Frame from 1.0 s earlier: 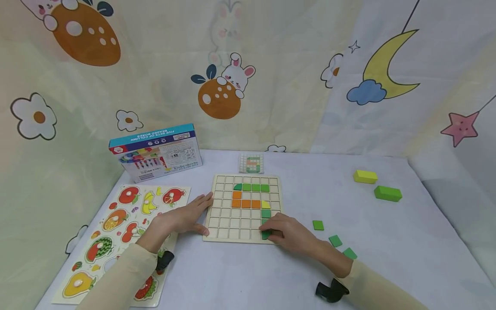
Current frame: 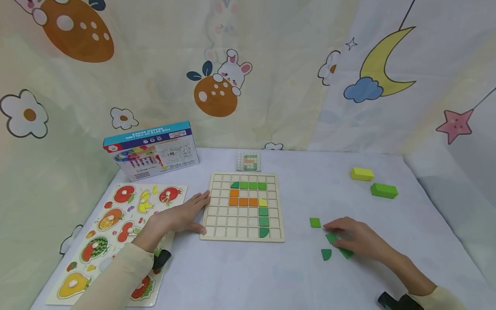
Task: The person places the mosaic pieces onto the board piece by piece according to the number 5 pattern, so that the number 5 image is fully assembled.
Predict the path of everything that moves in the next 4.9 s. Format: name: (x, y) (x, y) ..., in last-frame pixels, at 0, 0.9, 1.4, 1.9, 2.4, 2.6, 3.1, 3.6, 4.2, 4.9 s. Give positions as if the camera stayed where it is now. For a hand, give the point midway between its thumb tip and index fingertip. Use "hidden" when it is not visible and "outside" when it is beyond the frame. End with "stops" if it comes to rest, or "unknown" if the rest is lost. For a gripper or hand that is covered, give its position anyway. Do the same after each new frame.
teal green square tile: (332, 238) (258, 231) (253, 230) stops
teal green square tile: (346, 252) (346, 252) (346, 252) (346, 252) (346, 252) (346, 252) (344, 249) (343, 253) (332, 243) (244, 230)
right hand: (332, 238) (256, 232) (250, 233) (252, 233) (314, 230) (338, 242) (343, 247) (343, 249) (331, 240) (242, 229)

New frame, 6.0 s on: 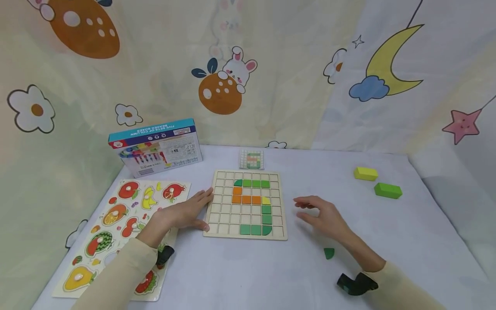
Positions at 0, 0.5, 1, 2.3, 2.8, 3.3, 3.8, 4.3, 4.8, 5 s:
bright green square tile: (319, 221) (318, 221) (302, 216) (235, 219) stops
teal green quarter-circle tile: (329, 252) (329, 252) (329, 252) (329, 252) (329, 252) (329, 251) (325, 246) (316, 240) (243, 226) (236, 228)
right hand: (297, 210) (322, 220) (301, 216) (247, 213) (324, 243) (325, 250) (322, 246) (315, 239) (241, 226) (233, 228)

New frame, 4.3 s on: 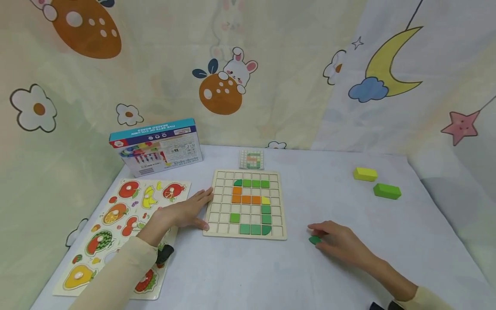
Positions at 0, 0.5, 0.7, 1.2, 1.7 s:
teal green quarter-circle tile: (315, 240) (243, 226) (236, 227) stops
right hand: (314, 238) (240, 225) (232, 228) (232, 229) (237, 229)

